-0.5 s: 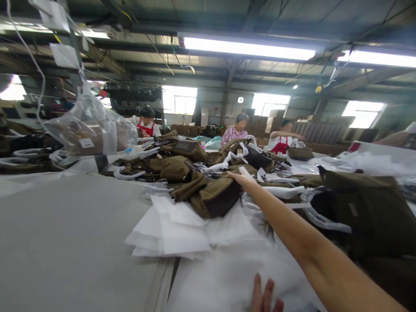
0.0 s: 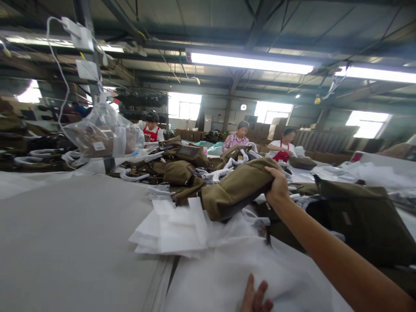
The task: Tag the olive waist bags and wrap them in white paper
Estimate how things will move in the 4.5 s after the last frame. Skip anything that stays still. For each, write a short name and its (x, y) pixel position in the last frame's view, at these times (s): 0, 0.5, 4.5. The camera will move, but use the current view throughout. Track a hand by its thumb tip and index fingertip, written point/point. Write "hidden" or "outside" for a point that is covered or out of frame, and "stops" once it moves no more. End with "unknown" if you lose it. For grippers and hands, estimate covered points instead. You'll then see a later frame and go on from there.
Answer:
olive bag with white-wrapped handles: (238, 188) outside hidden
right hand: (266, 167)/(268, 159) outside unknown

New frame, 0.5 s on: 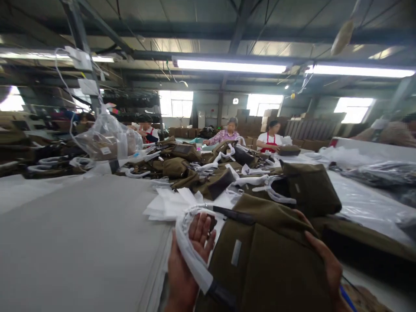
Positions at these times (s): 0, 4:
olive bag with white-wrapped handles: (266, 260) outside
left hand: (184, 225)/(200, 217) outside

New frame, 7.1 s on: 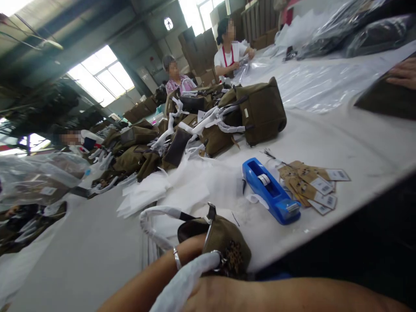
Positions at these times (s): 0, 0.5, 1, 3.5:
olive bag with white-wrapped handles: hidden (200, 283) (209, 296) (186, 275)

